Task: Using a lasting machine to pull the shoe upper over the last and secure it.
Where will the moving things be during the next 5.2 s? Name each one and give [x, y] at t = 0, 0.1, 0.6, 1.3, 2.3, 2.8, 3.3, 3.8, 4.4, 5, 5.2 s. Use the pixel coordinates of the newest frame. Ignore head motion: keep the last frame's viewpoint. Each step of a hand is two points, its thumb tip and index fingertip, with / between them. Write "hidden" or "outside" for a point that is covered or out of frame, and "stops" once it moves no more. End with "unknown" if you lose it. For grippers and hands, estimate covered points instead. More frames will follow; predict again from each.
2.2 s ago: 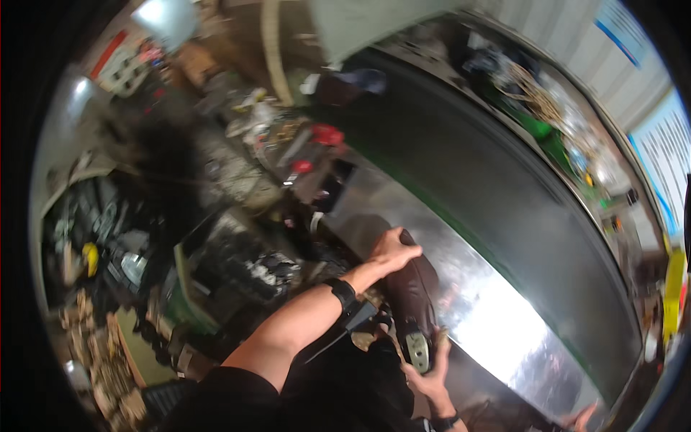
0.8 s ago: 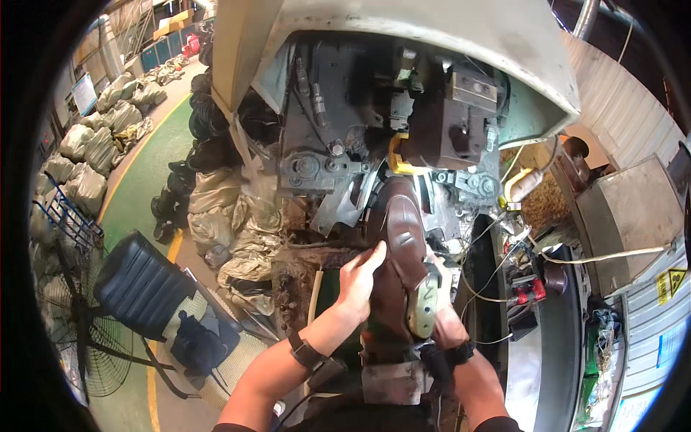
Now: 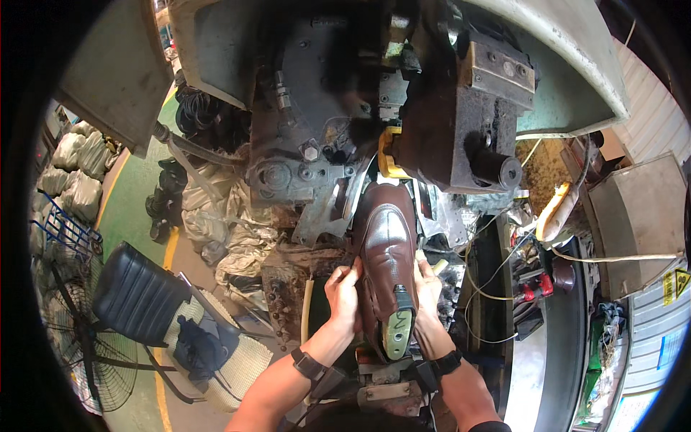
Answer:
left hand: [355, 262]/[358, 274] [357, 262]/[360, 271] [356, 262]/[360, 268] [357, 258]/[363, 270] [352, 256]/[358, 268] [349, 257]/[356, 269] [346, 253]/[351, 267] [350, 253]/[362, 260] [346, 253]/[354, 265] stops
right hand: [410, 261]/[410, 252] [409, 260]/[409, 251] [412, 255]/[412, 244] [418, 253]/[407, 253] [409, 263]/[413, 253] [409, 264]/[414, 255] [406, 263]/[411, 252] [415, 262]/[429, 253] [406, 260]/[414, 251] stops

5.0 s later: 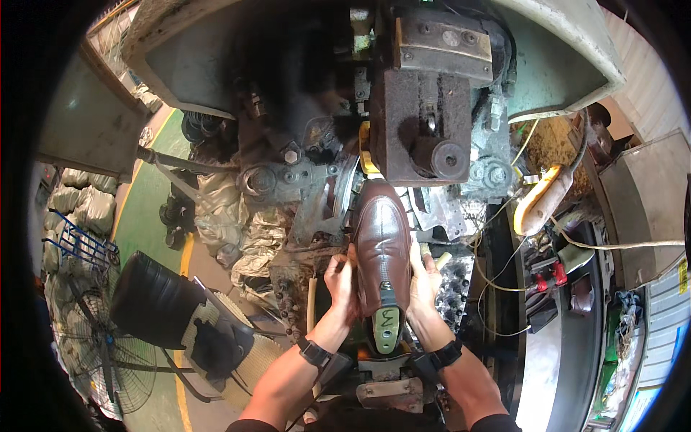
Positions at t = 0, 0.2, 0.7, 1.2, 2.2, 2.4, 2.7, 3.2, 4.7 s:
brown leather shoe on green last: [382, 257] [384, 261] [386, 260] [386, 260] [378, 262] [380, 268] [379, 269] [385, 281] [385, 281]
left hand: [348, 247]/[352, 261] [350, 246]/[354, 261] [277, 281]/[275, 280] [324, 295]/[318, 276] [392, 311]/[351, 275] [395, 314]/[351, 275] [392, 312]/[351, 274] [383, 326]/[360, 293] [319, 344]/[310, 330]
right hand: [416, 244]/[418, 240] [415, 244]/[414, 242] [471, 275]/[482, 269] [480, 297]/[480, 288] [441, 337]/[459, 317] [438, 336]/[448, 317] [440, 337]/[450, 318] [449, 334]/[461, 311] [429, 351]/[468, 315]

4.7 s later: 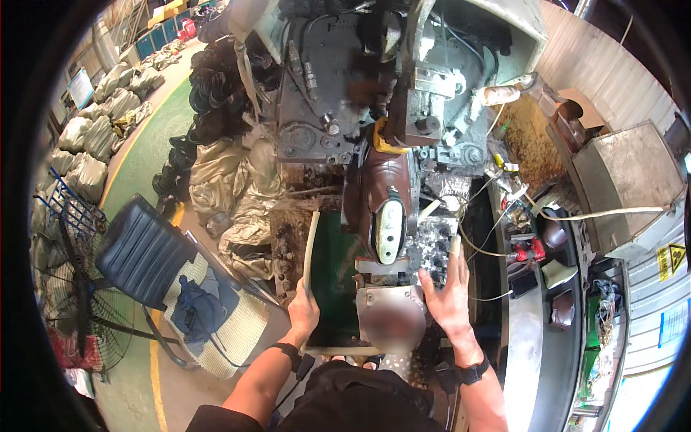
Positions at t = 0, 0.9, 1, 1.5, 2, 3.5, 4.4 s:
brown leather shoe on green last: [387, 200] [388, 194] [391, 203] [447, 330] [488, 364] outside outside
brown leather shoe upper: [563, 309] [563, 309] [563, 309] [563, 309] [563, 309] [563, 309] [557, 401]
pale green shoe last: [558, 273] [558, 273] [558, 273] [558, 273] [558, 273] [558, 273] [563, 303]
left hand: [310, 293]/[302, 277] [326, 259]/[331, 255] [332, 253]/[338, 247] [449, 336]/[459, 266] [513, 328]/[515, 303] [492, 323]/[491, 319] [537, 313]/[552, 292]
right hand: [423, 275]/[457, 241] [376, 241]/[429, 200] [392, 241]/[441, 202] [488, 342]/[459, 324] [518, 397]/[507, 376] [538, 363]/[537, 365] [511, 428]/[505, 428]

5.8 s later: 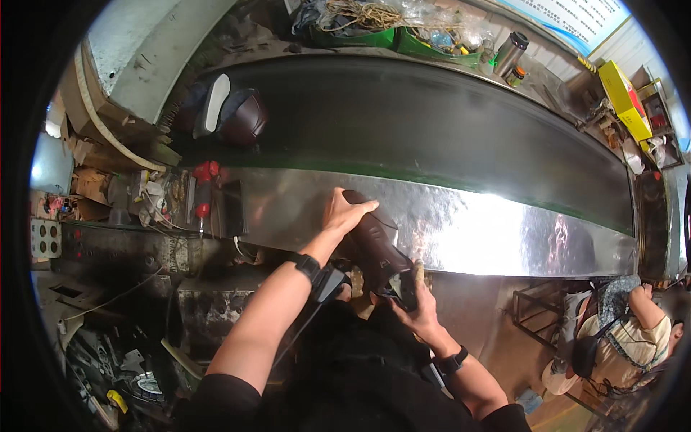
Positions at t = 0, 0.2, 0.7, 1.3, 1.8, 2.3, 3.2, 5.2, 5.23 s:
brown leather shoe upper: [373, 244] [376, 240] [275, 306] [176, 426] [155, 405] [160, 396] stops
pale green shoe last: [402, 286] [400, 283] [326, 363] outside [174, 421] [186, 416] stops
left hand: [366, 197]/[348, 195] [367, 197]/[351, 192] [250, 251]/[241, 243] [151, 415]/[152, 404] [174, 407]/[174, 402] [181, 399]/[181, 391] [185, 391]/[184, 383] [179, 395]/[182, 389] [180, 394]/[183, 389]
right hand: [393, 301]/[420, 263] [390, 299]/[408, 267] [318, 283]/[328, 244] [184, 397]/[181, 386] [159, 380]/[156, 372] [169, 372]/[163, 355] [167, 371]/[162, 358] stops

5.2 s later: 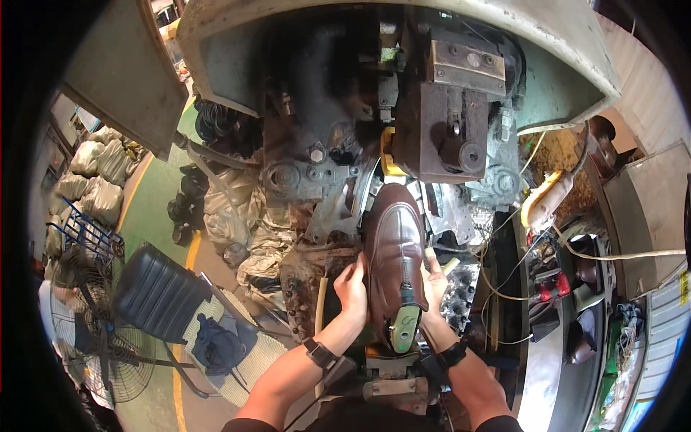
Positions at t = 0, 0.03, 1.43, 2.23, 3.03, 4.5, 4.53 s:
brown leather shoe upper: [394, 257] [393, 257] [415, 260] stops
brown leather shoe upper: [582, 340] [582, 340] [582, 340] [582, 340] [588, 373] outside outside
pale green shoe last: [586, 299] [586, 299] [586, 299] [586, 299] [586, 299] [598, 410] [592, 412]
left hand: [360, 255]/[369, 262] [359, 256]/[369, 262] [292, 314]/[296, 316] [315, 322]/[310, 308] [533, 358]/[535, 355] [561, 404]/[551, 411] [563, 400]/[553, 408]
right hand: [419, 257]/[422, 247] [419, 256]/[423, 247] [458, 323]/[463, 318] [474, 353]/[476, 337] [567, 392]/[567, 397] outside outside

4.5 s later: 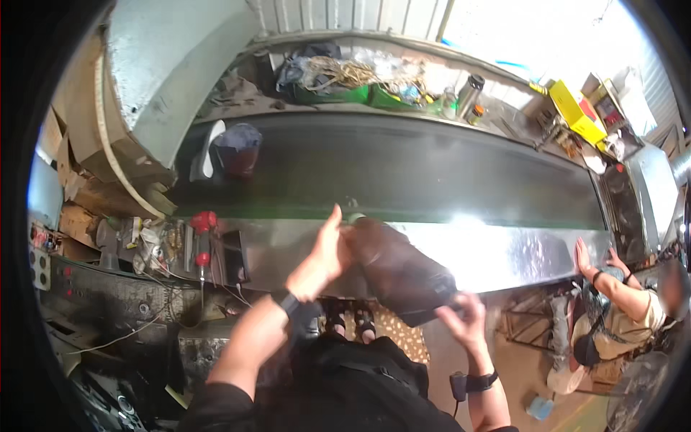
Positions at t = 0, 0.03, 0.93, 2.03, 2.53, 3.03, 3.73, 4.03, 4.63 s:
brown leather shoe upper: [399, 270] [394, 275] [389, 274] [229, 394] [189, 425] [174, 418] [186, 409] stops
pale green shoe last: [356, 221] [365, 223] [390, 312] [315, 399] [245, 422] [211, 417] [232, 418] [233, 422] [242, 405]
left hand: [366, 235]/[381, 241] [365, 226]/[378, 235] [373, 241]/[360, 237] [162, 407]/[153, 420] outside outside [191, 427]/[192, 425] [194, 425]/[193, 425] [255, 430]/[244, 427]
right hand: [448, 307]/[459, 283] [433, 320]/[442, 294] [399, 333]/[415, 298] [231, 386]/[223, 368] [181, 420]/[177, 410] [172, 407]/[170, 400] [176, 401]/[173, 390] [171, 404]/[169, 397] [183, 382]/[184, 368]

